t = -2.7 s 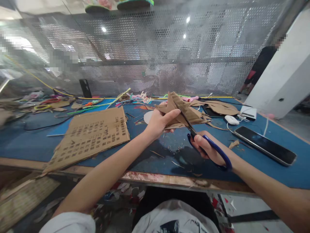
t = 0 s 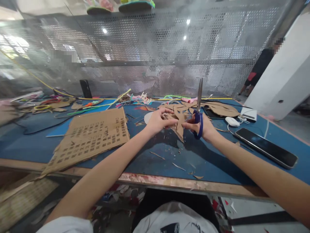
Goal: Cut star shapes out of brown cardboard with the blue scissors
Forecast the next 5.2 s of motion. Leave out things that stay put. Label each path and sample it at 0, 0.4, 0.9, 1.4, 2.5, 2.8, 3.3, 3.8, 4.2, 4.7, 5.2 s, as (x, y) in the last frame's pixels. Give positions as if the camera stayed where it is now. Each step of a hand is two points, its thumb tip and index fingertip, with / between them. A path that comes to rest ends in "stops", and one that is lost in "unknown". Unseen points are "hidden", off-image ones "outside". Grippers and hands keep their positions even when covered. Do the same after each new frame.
blue-handled scissors: (198, 115) (204, 116) (189, 133) (188, 135) (192, 130) (192, 129) (192, 130) (195, 126) (196, 134) stops
partly cut brown cardboard piece: (177, 125) (165, 109) (164, 112) (169, 114) (178, 102) (179, 103) (181, 105) (155, 88) (189, 120) (191, 121) (194, 137)
small brown cardboard star: (180, 118) (195, 117) (197, 120) (197, 120) (197, 120) (197, 120) (197, 120) (197, 120) hidden hidden hidden
left hand: (178, 120)/(172, 114) (160, 100)/(158, 99) (159, 98)/(155, 97) (162, 100)/(159, 99) (177, 107)/(172, 119) (180, 109)/(173, 119) (181, 110)/(171, 123) (158, 95)/(155, 105) (184, 123)/(176, 126) (179, 125)/(190, 121) (180, 133)/(186, 135)
right hand: (180, 124)/(193, 121) (194, 118)/(203, 123) (191, 134)/(191, 146) (188, 134)/(193, 148) (189, 129)/(196, 143) (185, 132)/(197, 143) (188, 129)/(198, 144) (186, 132)/(196, 135) (190, 124)/(186, 118) (190, 120)/(189, 118) (186, 132)/(181, 125)

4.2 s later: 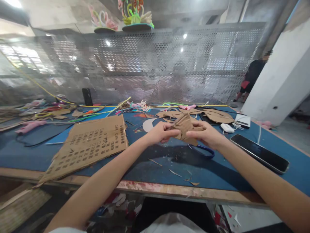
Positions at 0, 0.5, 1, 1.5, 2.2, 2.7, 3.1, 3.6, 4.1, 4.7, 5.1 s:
partly cut brown cardboard piece: (186, 127) (187, 129) (189, 144) (190, 139) (191, 129) (179, 128) (170, 119) (152, 116) (156, 117) (173, 121) (177, 131)
small brown cardboard star: hidden hidden hidden hidden hidden hidden hidden (194, 126) (194, 121) (192, 115) (194, 117)
left hand: (181, 131)/(173, 133) (176, 132)/(187, 129) (177, 140)/(182, 142) (181, 136)/(182, 135) (174, 126)/(172, 122) (168, 117)/(166, 119) (172, 124)/(168, 124) (150, 114)/(148, 113) (157, 120)/(156, 115) (170, 134)/(166, 110) (170, 125)/(169, 114)
right hand: (186, 131)/(183, 125) (186, 127)/(186, 126) (182, 139)/(178, 132) (182, 137)/(184, 134) (194, 119)/(193, 119) (186, 128)/(195, 125) (184, 129)/(188, 130) (197, 125)/(198, 125) unknown

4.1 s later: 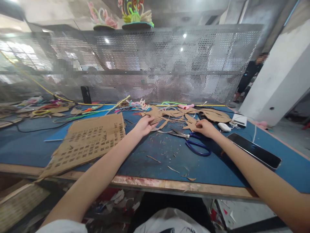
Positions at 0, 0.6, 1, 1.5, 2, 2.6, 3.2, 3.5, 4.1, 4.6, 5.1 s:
partly cut brown cardboard piece: (155, 116) (171, 119) (176, 129) (179, 146) (177, 128) (180, 132) (183, 132) (183, 131) (181, 126) stops
small brown cardboard star: (191, 120) (190, 113) (192, 116) (189, 116) (184, 120) (179, 128) (181, 128) (181, 128) (181, 124) stops
left hand: (156, 118)/(155, 113) (168, 132)/(165, 109) (168, 123)/(167, 112) (178, 134)/(176, 137) (174, 127)/(171, 123) (175, 129)/(173, 123) (178, 133)/(180, 126) (177, 133)/(178, 124) (176, 130)/(176, 121) (180, 128)/(179, 131) (180, 129)/(176, 135)

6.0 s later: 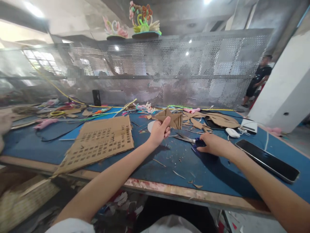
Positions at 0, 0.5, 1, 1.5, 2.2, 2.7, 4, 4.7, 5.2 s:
blue-handled scissors: (195, 142) (201, 130) (188, 141) (186, 140) (185, 142) (187, 141) stops
partly cut brown cardboard piece: (172, 120) (166, 115) (170, 118) (169, 118) (166, 116) (165, 115) (167, 117) (172, 119) (173, 119)
small brown cardboard star: (168, 118) (161, 113) (165, 116) (164, 116) (162, 115) (161, 114) (162, 116) (167, 118) (167, 117)
left hand: (171, 117)/(170, 127) (161, 111)/(162, 124) (167, 116)/(165, 130) (166, 114)/(166, 128) (163, 111)/(165, 125) (164, 111)/(163, 124) (162, 113)/(162, 127) (170, 115)/(165, 130) (170, 115)/(166, 131)
right hand: (199, 148)/(203, 146) (193, 133)/(200, 132) (187, 144)/(187, 150) (188, 142)/(188, 149) (195, 130)/(186, 155) (191, 138)/(188, 153) (189, 144)/(188, 153) (188, 150)/(190, 151) (188, 148)/(192, 152)

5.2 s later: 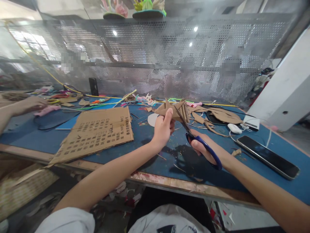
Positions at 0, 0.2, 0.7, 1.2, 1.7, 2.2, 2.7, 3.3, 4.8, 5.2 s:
blue-handled scissors: (192, 135) (191, 134) (191, 142) (191, 142) (191, 142) (191, 142) (191, 142) (191, 142) (205, 126) (202, 130)
partly cut brown cardboard piece: (175, 111) (169, 107) (184, 119) (193, 119) (194, 120) (190, 125) (178, 143) (182, 128) (180, 109) (179, 112)
small brown cardboard star: (170, 109) (163, 105) (180, 116) (191, 117) (191, 118) (187, 123) (182, 140) (185, 125) (193, 124) (193, 124)
left hand: (174, 106)/(168, 123) (165, 102)/(163, 117) (184, 116)/(176, 127) (176, 111)/(181, 119) (185, 122)/(184, 119) (186, 122)/(181, 124) (187, 134)/(180, 130) (188, 125)/(186, 123) (181, 114)/(176, 110) (183, 116)/(176, 115)
right hand: (191, 141)/(194, 146) (186, 138)/(193, 144) (188, 132)/(189, 130) (191, 127)/(192, 128) (189, 128)/(191, 129) (182, 134)/(183, 131) (187, 133)/(190, 134) (188, 131)/(193, 127) (197, 129)/(195, 132) (205, 134)/(195, 141)

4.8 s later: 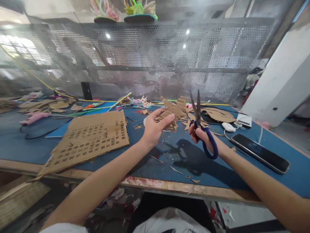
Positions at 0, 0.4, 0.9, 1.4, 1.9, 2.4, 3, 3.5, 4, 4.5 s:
blue-handled scissors: (200, 127) (197, 132) (204, 140) (196, 145) (197, 150) (200, 160) (195, 157) (195, 158) (203, 145) (203, 145)
partly cut brown cardboard piece: (174, 111) (173, 114) (162, 119) (167, 128) (167, 130) (169, 135) (171, 135) (171, 135) (159, 107) (174, 122)
left hand: (176, 116)/(171, 112) (177, 119)/(171, 118) (163, 108)/(157, 109) (171, 119)/(166, 119) (172, 119)/(166, 119) (175, 122)/(168, 122) (176, 120)/(167, 122) (176, 120)/(167, 121) (152, 100)/(145, 104) (176, 119)/(168, 116)
right hand: (191, 130)/(191, 134) (200, 136)/(190, 142) (216, 137)/(210, 157) (204, 145)/(202, 161) (203, 151)/(208, 165) (198, 161)/(211, 171) (196, 163)/(207, 175) (191, 163)/(206, 173) (194, 135)/(195, 129) (178, 122)/(184, 128)

